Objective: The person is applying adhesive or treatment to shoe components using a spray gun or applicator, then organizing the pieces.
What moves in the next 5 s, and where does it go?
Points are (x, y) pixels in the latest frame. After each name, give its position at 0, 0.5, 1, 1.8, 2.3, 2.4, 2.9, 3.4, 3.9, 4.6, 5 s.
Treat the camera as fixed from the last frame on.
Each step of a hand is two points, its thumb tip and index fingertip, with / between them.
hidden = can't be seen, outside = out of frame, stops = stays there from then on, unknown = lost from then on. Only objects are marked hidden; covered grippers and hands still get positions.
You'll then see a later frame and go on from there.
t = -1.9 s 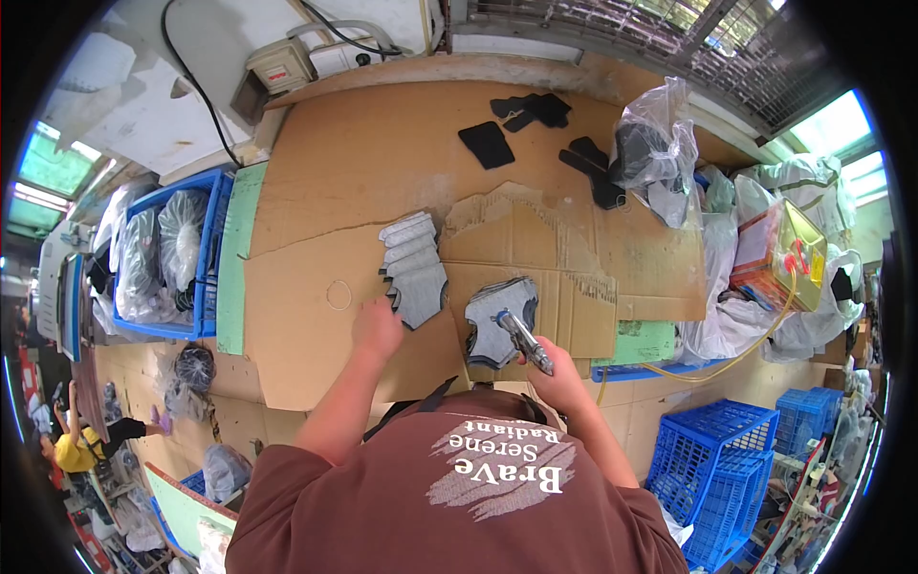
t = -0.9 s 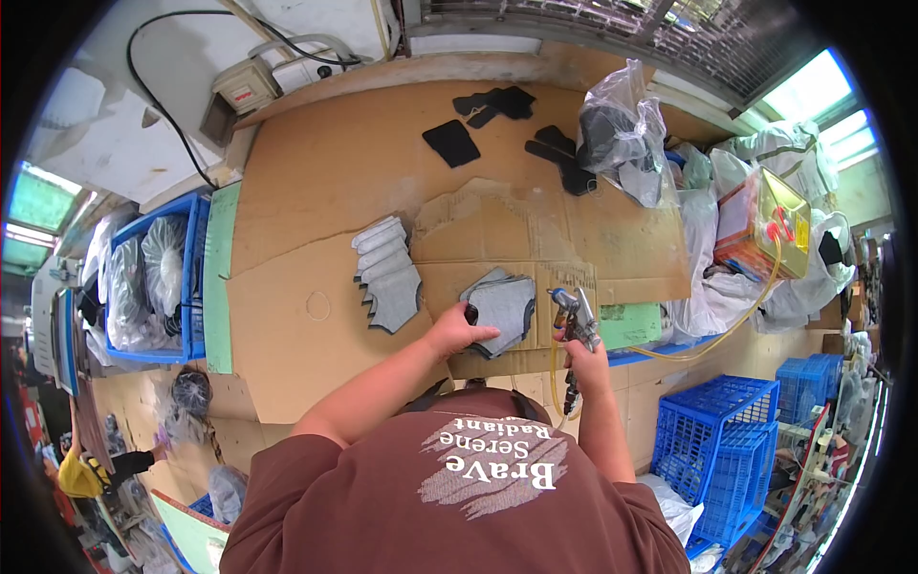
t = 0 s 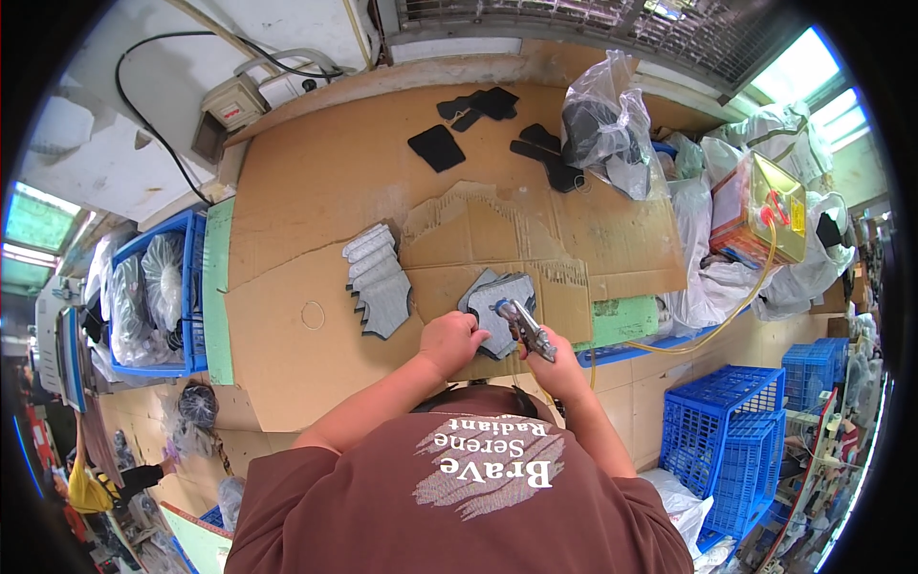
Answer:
metal spray gun: (526, 329) (530, 328) (555, 321) (531, 331) (534, 327) (542, 324) (557, 323) (530, 332) (531, 332) (550, 326) (534, 331)
grey fabric piece: (499, 311) (497, 312) (478, 306) (371, 311) stops
grey fabric piece: hidden hidden hidden (483, 314) (493, 314) (482, 313) (435, 312) (379, 322) stops
grey fabric piece: hidden hidden hidden hidden hidden hidden (501, 316) (501, 316) (501, 313) (426, 322) (398, 347)
left hand: (485, 337)/(471, 337) (486, 336)/(472, 336) (464, 327)/(456, 329) (475, 338)/(462, 334) (486, 337)/(476, 335) unknown
right hand: (526, 354)/(524, 347) (529, 353)/(526, 345) (551, 350)/(545, 339) (532, 356)/(524, 346) (533, 353)/(529, 343) (540, 351)/(536, 341) (551, 351)/(544, 337) (533, 357)/(525, 345) (531, 356)/(526, 348) (549, 354)/(541, 344) (533, 356)/(525, 342)

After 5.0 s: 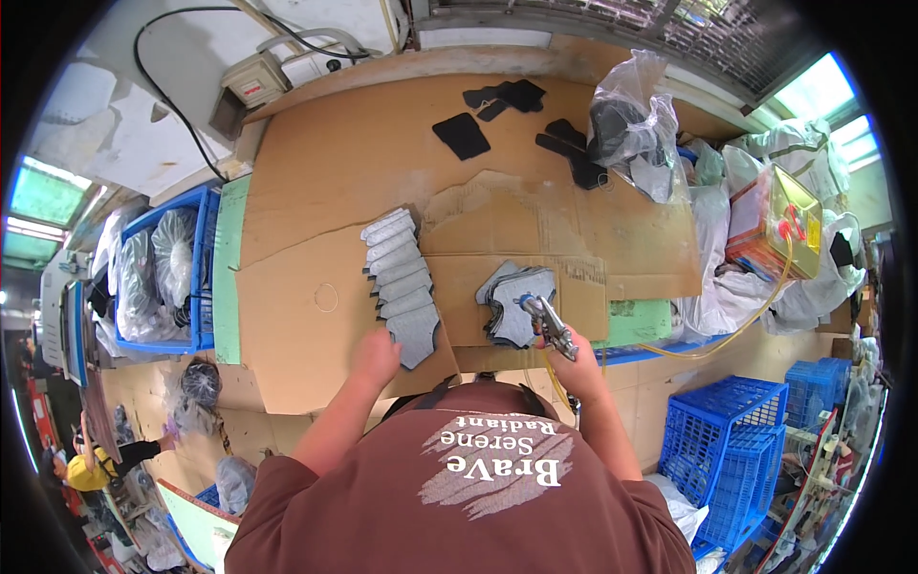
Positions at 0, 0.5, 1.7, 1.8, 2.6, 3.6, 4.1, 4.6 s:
metal spray gun: (551, 327) (543, 328) (576, 318) (576, 319) (554, 325) (583, 318) (574, 317) (571, 316)
grey fabric piece: (518, 306) (521, 303) (515, 302) (507, 299) (409, 339) (409, 339) hidden hidden
grey fabric piece: hidden hidden hidden hidden (520, 309) (522, 303) (420, 363) (419, 359)
left hand: (397, 347)/(385, 348) (504, 340)/(492, 329) (490, 323)/(482, 319) (481, 323)/(474, 320) (443, 345)/(433, 341) (494, 326)/(486, 324) (399, 383)/(399, 374) (401, 380)/(396, 376)
right hand: (548, 352)/(541, 337) (542, 353)/(538, 344) (567, 351)/(559, 329) (568, 352)/(560, 329) (554, 351)/(545, 339) (573, 348)/(567, 331) (570, 349)/(560, 330) (568, 348)/(557, 330)

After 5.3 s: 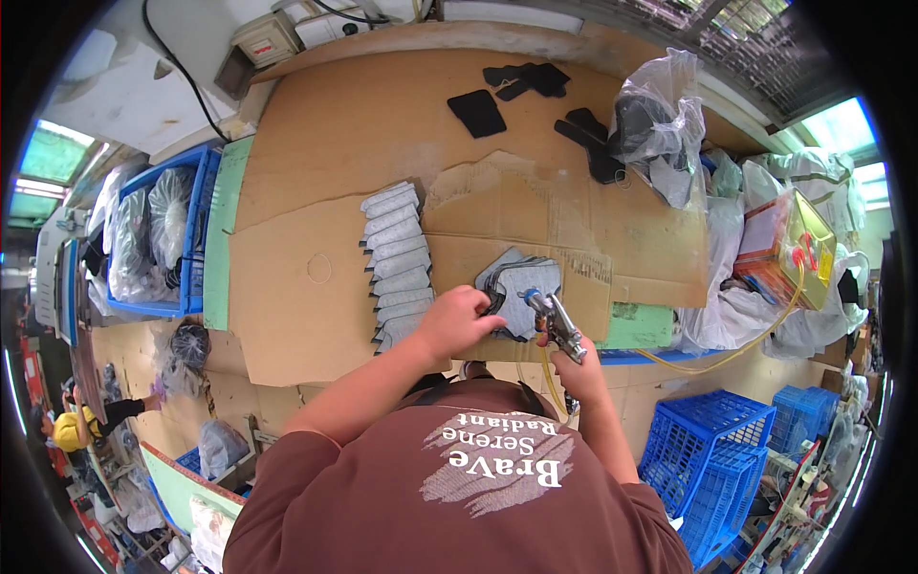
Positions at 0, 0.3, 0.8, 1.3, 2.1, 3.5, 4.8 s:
metal spray gun: (558, 324) (554, 319) (556, 319) (584, 315) (558, 324) (575, 312) (545, 318)
grey fabric piece: (524, 297) (525, 299) (528, 298) (522, 294) (326, 226) stops
grey fabric piece: hidden hidden hidden hidden (521, 296) (517, 294) (326, 249)
left hand: (493, 320)/(481, 314) (505, 323)/(494, 316) (503, 318)/(493, 314) (482, 299)/(476, 295) (400, 265)/(395, 264) (492, 314)/(484, 313) (494, 314)/(479, 304)
right hand: (556, 353)/(547, 336) (550, 346)/(542, 331) (553, 346)/(546, 333) (572, 346)/(568, 329) (555, 353)/(547, 336) (566, 345)/(559, 324) (545, 345)/(536, 334)

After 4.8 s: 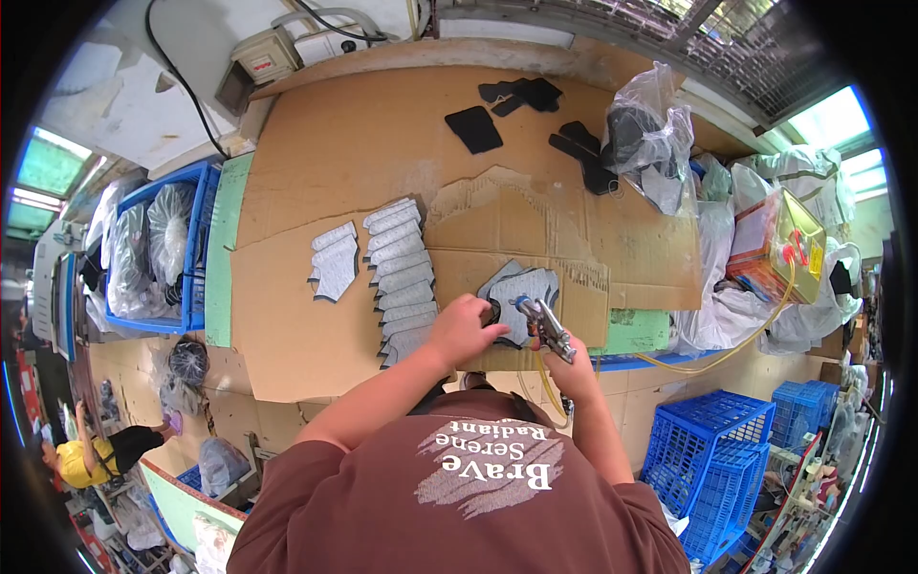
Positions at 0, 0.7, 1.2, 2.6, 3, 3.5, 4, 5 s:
metal spray gun: (546, 327) (553, 325) (576, 323) (570, 315) (578, 321) (550, 327) (542, 321) (568, 319)
grey fabric piece: (519, 304) (528, 308) (444, 276) (345, 272) stops
grey fabric piece: hidden hidden (525, 306) (529, 305) (430, 288) (348, 289) stops
grey fabric piece: hidden hidden hidden hidden (523, 307) (523, 307) (521, 304) (352, 312)
left hand: (496, 325)/(481, 316) (505, 332)/(492, 322) (424, 292)/(423, 291) (505, 332)/(494, 326) (402, 306)/(398, 302) (449, 322)/(438, 315) (506, 336)/(492, 329) (335, 331)/(331, 328)
right hand: (547, 353)/(538, 343) (551, 350)/(544, 338) (568, 354)/(561, 334) (564, 342)/(558, 328) (569, 349)/(562, 337) (550, 352)/(541, 338) (542, 346)/(535, 334) (565, 347)/(557, 335)

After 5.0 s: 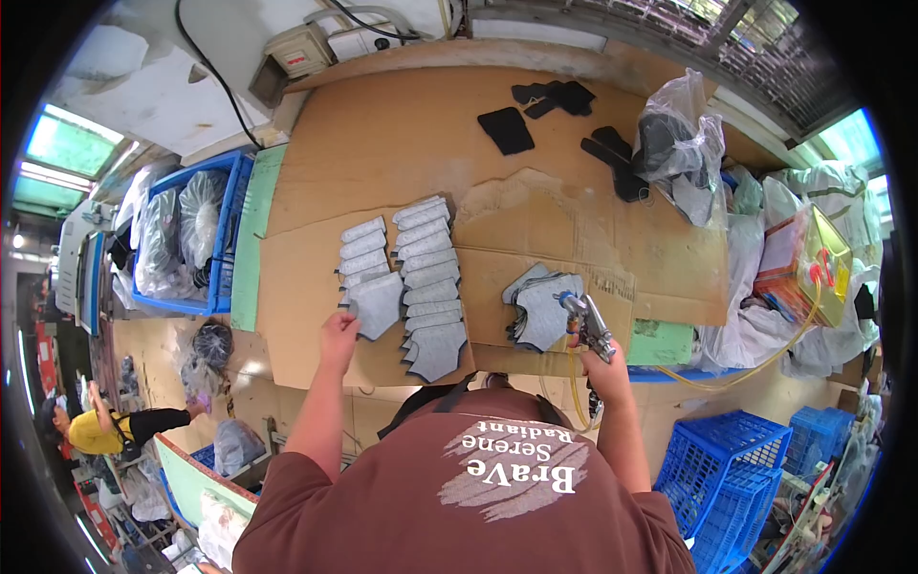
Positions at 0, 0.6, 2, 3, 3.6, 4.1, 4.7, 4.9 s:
metal spray gun: (590, 326) (563, 330) (584, 326) (601, 319) (595, 321) (584, 324) (571, 326) (583, 321)
grey fabric piece: (544, 310) (544, 305) (375, 324) (371, 311) stops
grey fabric piece: hidden hidden (546, 309) (550, 305) (403, 324) (377, 338) stops
left hand: (359, 322)/(355, 319) (529, 345)/(518, 329) (356, 337)/(349, 333) (525, 337)/(515, 329) (388, 349)/(385, 342) (372, 349)/(363, 343) (520, 332)/(511, 328) (519, 330)/(510, 327)
right hand: (585, 354)/(577, 341) (564, 357)/(555, 341) (578, 356)/(570, 337) (591, 346)/(586, 334) (588, 351)/(580, 331) (581, 354)/(571, 334) (568, 351)/(558, 337) (581, 349)/(573, 337)

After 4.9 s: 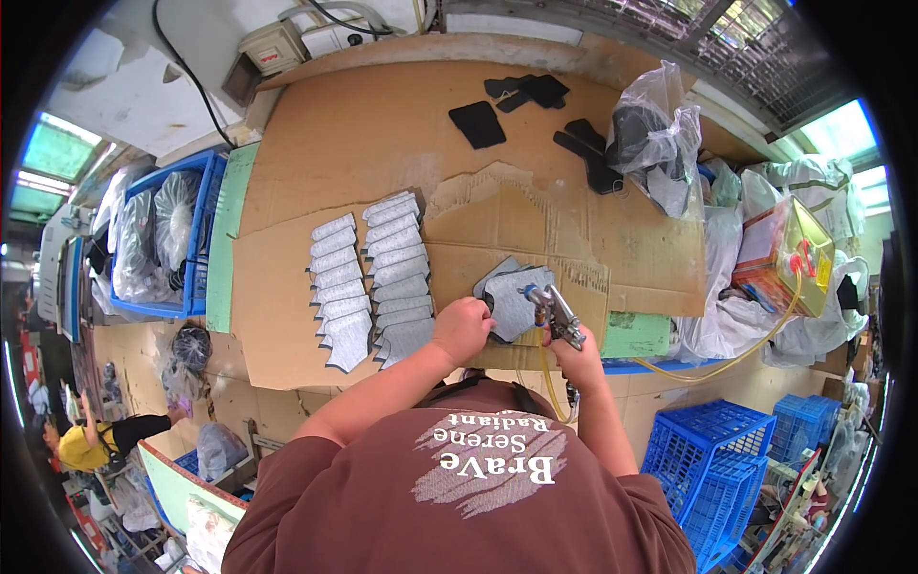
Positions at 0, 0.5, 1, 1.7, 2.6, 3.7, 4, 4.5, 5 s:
metal spray gun: (556, 314) (569, 315) (553, 315) (556, 314) (551, 325) (575, 318) (560, 324) (540, 318) (561, 312)
grey fabric piece: (515, 300) (422, 313) (354, 348) stops
grey fabric piece: hidden (516, 302) (516, 302) (516, 299) (392, 220) stops
grey fabric piece: hidden hidden hidden hidden (518, 302) (519, 295) (409, 236) (395, 238) (395, 238)
left hand: (492, 325)/(483, 321) (404, 337)/(400, 324) (361, 350)/(356, 343) (498, 323)/(489, 318) (385, 238)/(377, 238) (493, 309)/(482, 308) (391, 250)/(385, 253) (504, 325)/(488, 316) (502, 328)/(490, 319)

